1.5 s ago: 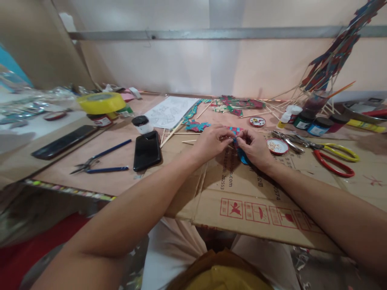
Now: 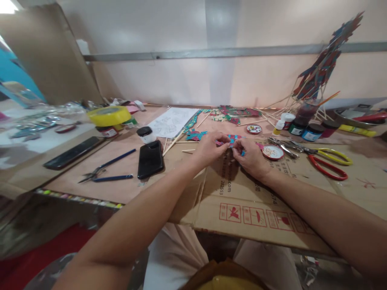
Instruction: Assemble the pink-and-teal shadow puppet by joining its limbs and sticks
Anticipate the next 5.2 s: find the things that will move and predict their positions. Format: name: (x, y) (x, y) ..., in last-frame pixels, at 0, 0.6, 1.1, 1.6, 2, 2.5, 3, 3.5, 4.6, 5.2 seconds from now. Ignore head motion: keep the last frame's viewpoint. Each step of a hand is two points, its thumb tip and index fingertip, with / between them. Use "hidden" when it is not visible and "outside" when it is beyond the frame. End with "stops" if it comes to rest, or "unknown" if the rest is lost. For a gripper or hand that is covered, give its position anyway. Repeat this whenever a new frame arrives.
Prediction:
thin wooden stick: (193, 151) (195, 151) (193, 150) (205, 152) (203, 148) (203, 147) (200, 146) (197, 146) (211, 145) (210, 146)
left hand: (229, 144)/(231, 145) (230, 148)/(234, 148) (226, 144)/(226, 148) (230, 147)/(233, 146) (233, 148)/(232, 148) (232, 149)/(231, 150) (228, 149)/(231, 149) (227, 145)/(225, 148) (229, 147)/(230, 151) (229, 151)/(229, 153)

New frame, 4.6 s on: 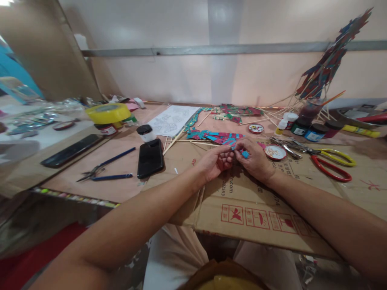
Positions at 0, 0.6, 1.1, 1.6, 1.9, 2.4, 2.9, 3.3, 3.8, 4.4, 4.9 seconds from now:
left hand: (231, 147)/(232, 151) (231, 151)/(231, 153) (232, 151)/(233, 153) (233, 154)/(233, 157) (233, 154)/(232, 158) (234, 154)/(232, 160) (234, 153)/(231, 159) (233, 152)/(230, 159) (234, 151)/(231, 158) (231, 151)/(231, 154) (233, 147)/(231, 155)
right hand: (238, 152)/(237, 153) (236, 152)/(237, 154) (236, 153)/(237, 155) (236, 157)/(235, 158) (236, 157)/(235, 159) (235, 158)/(234, 160) (234, 159)/(233, 160) (234, 158)/(232, 159) (234, 158)/(233, 159) (234, 154)/(233, 153) (236, 154)/(233, 152)

